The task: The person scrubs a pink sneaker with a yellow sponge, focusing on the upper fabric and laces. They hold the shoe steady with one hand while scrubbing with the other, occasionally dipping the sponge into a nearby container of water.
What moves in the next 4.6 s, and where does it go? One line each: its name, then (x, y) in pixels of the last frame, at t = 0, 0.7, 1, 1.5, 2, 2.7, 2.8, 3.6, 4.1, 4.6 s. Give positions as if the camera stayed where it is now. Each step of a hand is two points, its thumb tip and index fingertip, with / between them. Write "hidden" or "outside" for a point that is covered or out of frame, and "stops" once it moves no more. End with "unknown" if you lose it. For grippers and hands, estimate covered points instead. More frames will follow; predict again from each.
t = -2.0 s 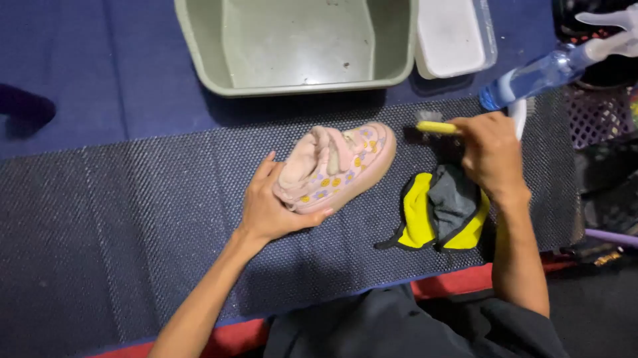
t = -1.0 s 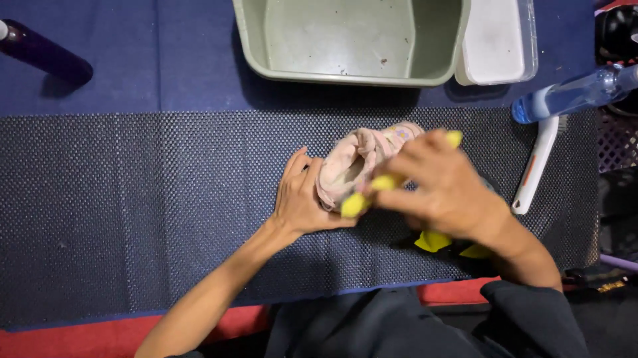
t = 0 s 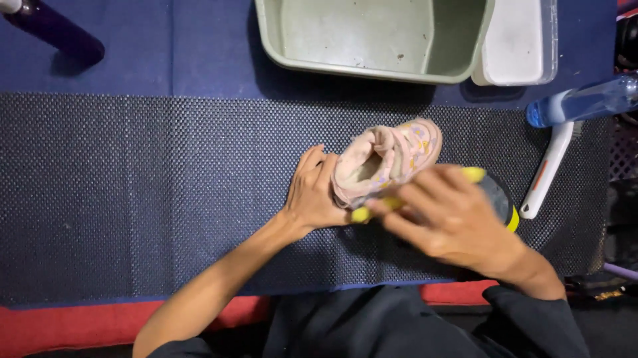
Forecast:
yellow scrub brush: (419, 195) (438, 188) (435, 177) (424, 181) (440, 163) (458, 150) (447, 168) (460, 162) (439, 168) (448, 156)
right hand: (385, 209)/(375, 207) (405, 199)/(391, 195) (402, 188)/(385, 182) (392, 196)/(379, 186) (431, 169)/(412, 171) (449, 156)/(439, 156) (433, 179)/(438, 182) (459, 167)/(447, 172) (437, 171)/(410, 182) (427, 175)/(414, 169)

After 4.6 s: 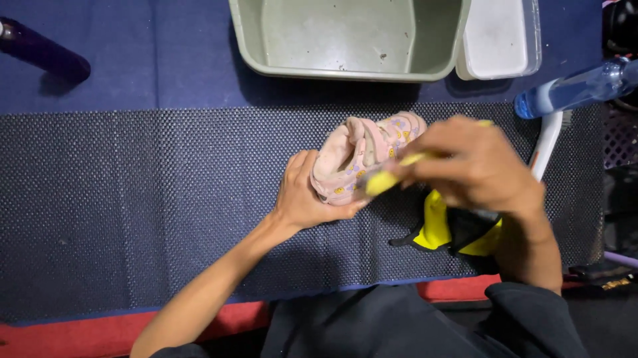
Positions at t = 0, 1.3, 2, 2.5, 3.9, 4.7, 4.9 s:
yellow scrub brush: (427, 155) (381, 193) (401, 185) (419, 156) (404, 170) (396, 169) (403, 160)
left hand: (359, 208)/(321, 171) (356, 219)/(324, 167) (354, 213)/(324, 171) (363, 194)/(334, 114) (350, 200)/(327, 155) (352, 198)/(319, 149) (342, 197)/(319, 153)
right hand: (408, 175)/(394, 170) (364, 212)/(338, 196) (375, 200)/(356, 188) (394, 167)/(394, 165) (381, 178)/(356, 172) (397, 175)/(358, 173) (393, 160)/(384, 171)

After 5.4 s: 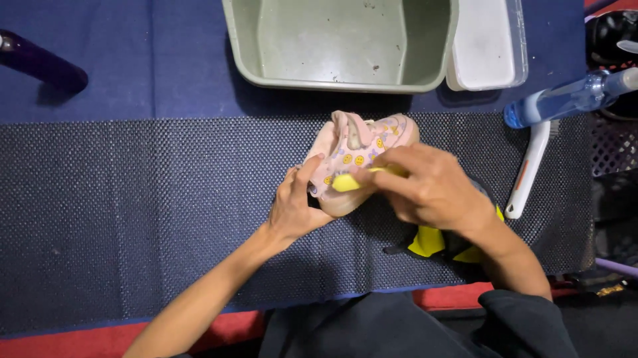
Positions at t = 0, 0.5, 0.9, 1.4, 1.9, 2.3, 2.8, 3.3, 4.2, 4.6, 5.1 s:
pink patterned sneaker: (359, 159) (363, 170) (367, 168) (369, 171) (369, 169) (369, 169) (370, 170) (370, 169) (364, 164) stops
yellow scrub brush: (389, 172) (416, 156) (413, 177) (433, 153) (414, 185) (405, 181) (404, 195) (401, 195) (398, 184) (407, 164) (387, 179)
left hand: (337, 206)/(316, 160) (337, 204)/(336, 174) (341, 202)/(335, 180) (343, 203)/(339, 183) (345, 202)/(337, 179) (347, 203)/(340, 182) (351, 206)/(340, 181) (343, 201)/(338, 176) (337, 199)/(334, 163) (334, 201)/(328, 161) (335, 199)/(323, 159)
right hand: (383, 176)/(380, 187) (413, 166)/(407, 173) (414, 183)/(398, 191) (423, 162)/(409, 149) (409, 188)/(402, 199) (404, 180)/(369, 181) (396, 210)/(369, 203) (399, 201)/(366, 198) (388, 192)/(389, 198) (405, 177)/(396, 179) (380, 182)/(375, 193)

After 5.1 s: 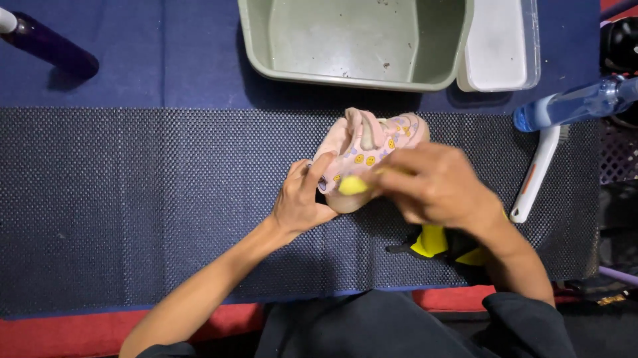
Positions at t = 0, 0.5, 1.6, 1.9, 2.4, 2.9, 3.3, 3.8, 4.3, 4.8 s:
yellow scrub brush: (394, 176) (395, 175) (398, 179) (390, 186) (402, 183) (407, 194) (406, 199) (423, 180) (424, 167) (421, 173)
left hand: (340, 194)/(330, 154) (349, 195)/(328, 159) (349, 197)/(337, 155) (354, 201)/(335, 162) (351, 204)/(321, 170) (353, 198)/(332, 179) (352, 197)/(333, 183) (341, 193)/(325, 171) (349, 200)/(311, 160) (354, 199)/(311, 160)
right hand: (386, 179)/(381, 190) (385, 182)/(357, 175) (388, 184)/(371, 189) (381, 194)/(343, 188) (393, 188)/(350, 183) (385, 201)/(349, 192) (390, 205)/(351, 199) (390, 189)/(370, 178) (407, 177)/(381, 173) (409, 187)/(374, 182)

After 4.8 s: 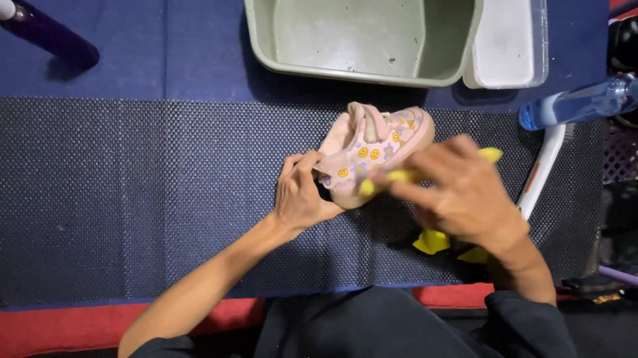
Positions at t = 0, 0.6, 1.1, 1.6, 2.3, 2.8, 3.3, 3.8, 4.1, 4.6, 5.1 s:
yellow scrub brush: (429, 172) (440, 174) (445, 162) (454, 145) (434, 152) (427, 155) (407, 174) (405, 178) (417, 173) (412, 179) (395, 188)
left hand: (358, 197)/(316, 157) (362, 194)/(314, 156) (351, 199)/(312, 151) (355, 191)/(318, 160) (341, 189)/(325, 165) (342, 191)/(326, 168) (345, 189)/(325, 166) (346, 189)/(330, 168) (346, 187)/(328, 169) (353, 189)/(325, 166) (356, 194)/(326, 164)
right hand: (415, 186)/(380, 179) (413, 172)/(379, 164) (416, 165)/(385, 157) (439, 153)/(398, 139) (423, 162)/(409, 165) (420, 160)/(401, 162) (395, 182)/(381, 184) (392, 190)/(370, 189) (404, 185)/(371, 172) (396, 190)/(377, 188) (381, 202)/(350, 194)

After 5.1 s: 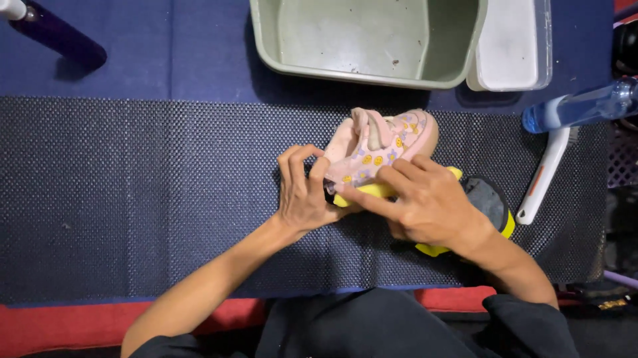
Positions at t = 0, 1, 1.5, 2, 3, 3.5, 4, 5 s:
yellow scrub brush: (397, 188) (398, 190) (422, 148) (417, 155) (430, 155) (438, 136) (426, 136) (445, 145)
left hand: (358, 194)/(328, 163) (363, 195)/(326, 162) (346, 182)/(323, 155) (339, 189)/(330, 160) (348, 190)/(341, 171) (351, 190)/(327, 158) (335, 188)/(333, 158) (332, 187)/(327, 155)
right hand: (382, 202)/(352, 194) (392, 199)/(347, 192) (415, 152)/(380, 158) (406, 161)/(375, 165) (429, 163)/(392, 153) (437, 145)/(405, 135) (405, 151)/(401, 143) (420, 171)/(414, 164)

